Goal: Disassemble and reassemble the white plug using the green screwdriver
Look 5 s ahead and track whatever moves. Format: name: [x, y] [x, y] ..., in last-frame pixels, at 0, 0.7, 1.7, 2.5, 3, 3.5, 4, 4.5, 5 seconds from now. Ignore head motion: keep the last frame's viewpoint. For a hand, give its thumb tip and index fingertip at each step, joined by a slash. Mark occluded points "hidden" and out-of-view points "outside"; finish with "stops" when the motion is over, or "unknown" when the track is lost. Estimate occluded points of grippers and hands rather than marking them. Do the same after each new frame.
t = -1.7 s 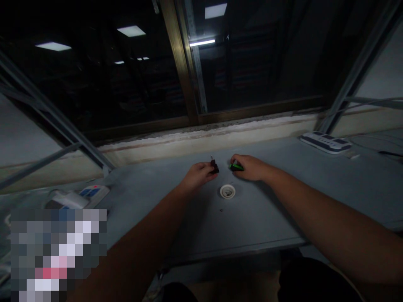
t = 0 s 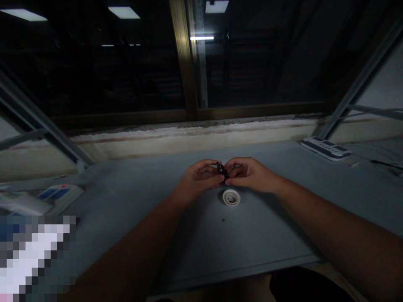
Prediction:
left hand: [225, 179]/[220, 165] [226, 178]/[221, 169] [226, 177]/[221, 170] [223, 173]/[220, 164] [229, 186]/[222, 166] [227, 187]/[223, 168] [226, 188]/[221, 171] [225, 187]/[220, 171] [223, 184]/[216, 171]

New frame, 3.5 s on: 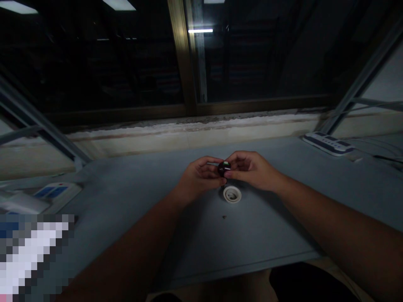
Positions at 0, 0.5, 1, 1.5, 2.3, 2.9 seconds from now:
black plug housing half: [223, 169] [223, 170] [222, 169] [217, 169] [210, 168] [204, 166]
small metal plug pin: hidden hidden hidden [219, 183] [208, 186] [208, 186]
left hand: [228, 184]/[223, 164] [227, 184]/[221, 167] [226, 184]/[220, 168] [223, 181]/[216, 167] [212, 178]/[213, 165] [206, 174]/[208, 163]

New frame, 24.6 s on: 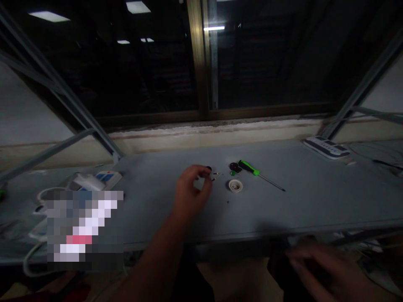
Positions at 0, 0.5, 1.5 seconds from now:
round white plug cap: [235, 185] [235, 185] [239, 175]
left hand: [207, 178]/[210, 175] [206, 162]/[209, 158] [203, 169]/[207, 161]
right hand: [287, 247]/[278, 246] [243, 157]/[242, 156] [243, 180]/[235, 174]

